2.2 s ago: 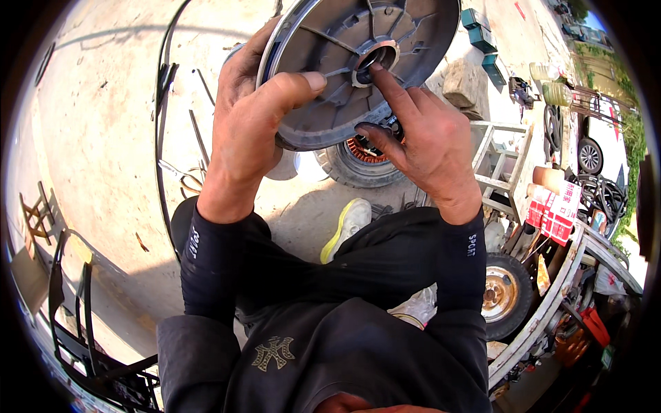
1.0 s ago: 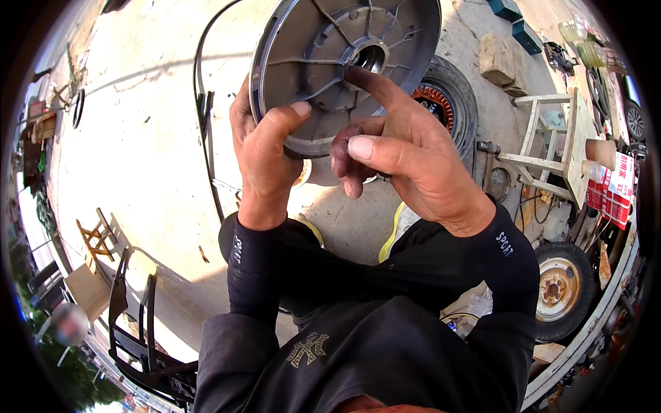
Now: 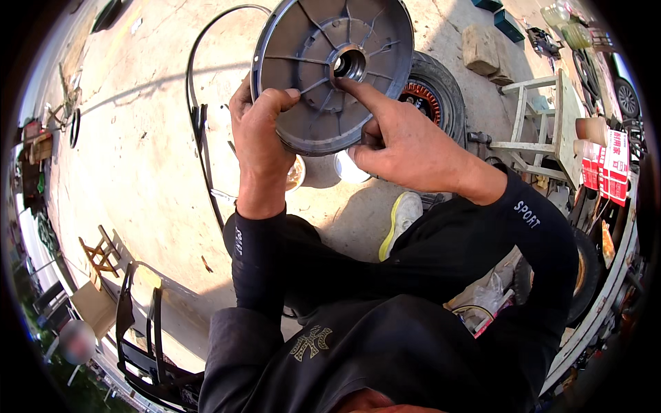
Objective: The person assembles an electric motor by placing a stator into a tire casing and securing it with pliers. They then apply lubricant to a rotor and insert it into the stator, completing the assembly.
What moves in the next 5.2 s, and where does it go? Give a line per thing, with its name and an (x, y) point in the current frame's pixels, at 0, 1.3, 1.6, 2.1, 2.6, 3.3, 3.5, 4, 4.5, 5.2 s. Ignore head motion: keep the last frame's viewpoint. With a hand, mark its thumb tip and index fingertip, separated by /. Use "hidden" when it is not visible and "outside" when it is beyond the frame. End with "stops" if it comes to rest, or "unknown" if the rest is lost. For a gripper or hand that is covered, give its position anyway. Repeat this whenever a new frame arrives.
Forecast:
round metal hub motor cover with brake drum: (335, 66) (326, 38) (313, 49) (283, 55) (166, 156) (163, 112) (155, 84) (362, 55) (392, 37) (381, 48)
left hand: (288, 89)/(293, 74) (267, 100)/(294, 64) (247, 110)/(252, 66) (242, 101)/(238, 63) (114, 150)/(116, 130) (137, 132)/(134, 119) (189, 107)/(144, 89) (389, 132)/(419, 116) (399, 128)/(428, 124) (261, 45)/(281, 40)
right hand: (360, 145)/(339, 85) (370, 65)/(311, 34) (417, 91)/(340, 54) (327, 168)/(305, 69) (307, 175)/(287, 166) (319, 133)/(277, 135) (344, 89)/outside (494, 27)/(472, 2) (522, 51)/outside (507, 28)/outside

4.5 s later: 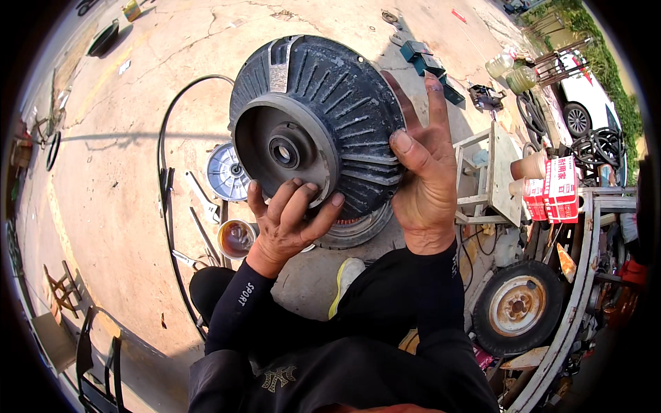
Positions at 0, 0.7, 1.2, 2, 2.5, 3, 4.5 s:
round metal hub motor cover with brake drum: (315, 132) (308, 140) (240, 131) (240, 131) (243, 132) (220, 140) (226, 131)
left hand: (327, 202)/(344, 197) (223, 136)/(238, 128) (194, 147)/(185, 141) (188, 147)/(187, 146) (198, 138)/(196, 139) (185, 138)/(185, 139) (185, 148)/(187, 152)
right hand: (402, 133)/(429, 74) (408, 109)/(419, 67) (293, 211)/(291, 151) (269, 197)/(261, 144) (304, 178)/(269, 146) (299, 180)/(259, 147) (285, 184)/(253, 144)

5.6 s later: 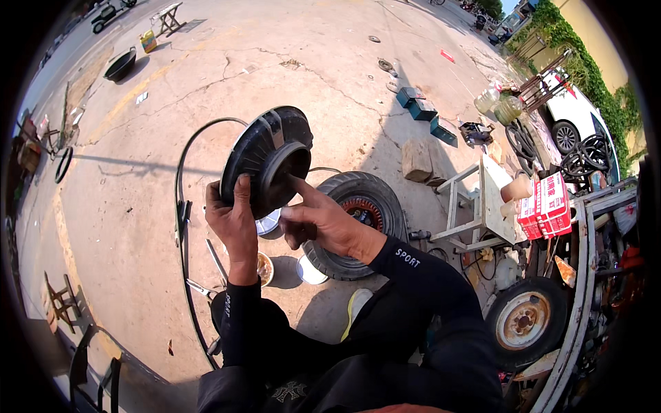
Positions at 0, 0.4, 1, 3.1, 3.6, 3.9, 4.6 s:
round metal hub motor cover with brake drum: (266, 163) (260, 165) (272, 162) (218, 207) (223, 209) (302, 198) (359, 232)
left hand: (242, 175)/(238, 181) (204, 177)/(220, 166) (224, 173)/(231, 166) (246, 203)/(265, 211) (278, 190)/(295, 195) (269, 181)/(272, 177) (340, 203)/(326, 211)
right hand: (287, 208)/(276, 185) (330, 212)/(301, 165) (311, 249)/(287, 198) (264, 231)/(246, 217) (293, 200)/(271, 181) (373, 164)/(368, 138) (373, 230)/(398, 220)

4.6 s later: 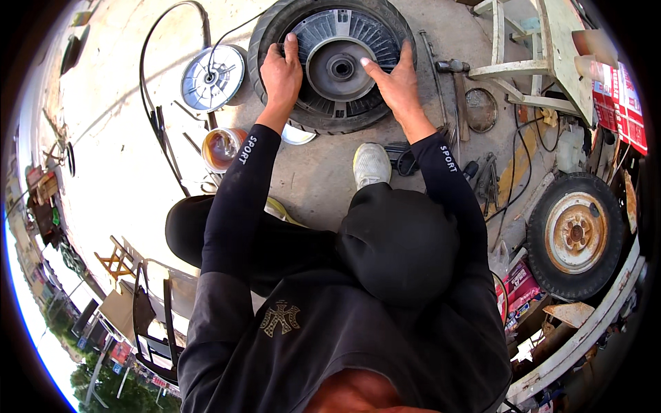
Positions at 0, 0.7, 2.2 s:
left hand: (292, 33)/(288, 48) (306, 42)/(283, 39) (318, 64)/(314, 39)
right hand: (360, 59)/(407, 42) (360, 56)/(404, 41) (357, 57)/(387, 34)

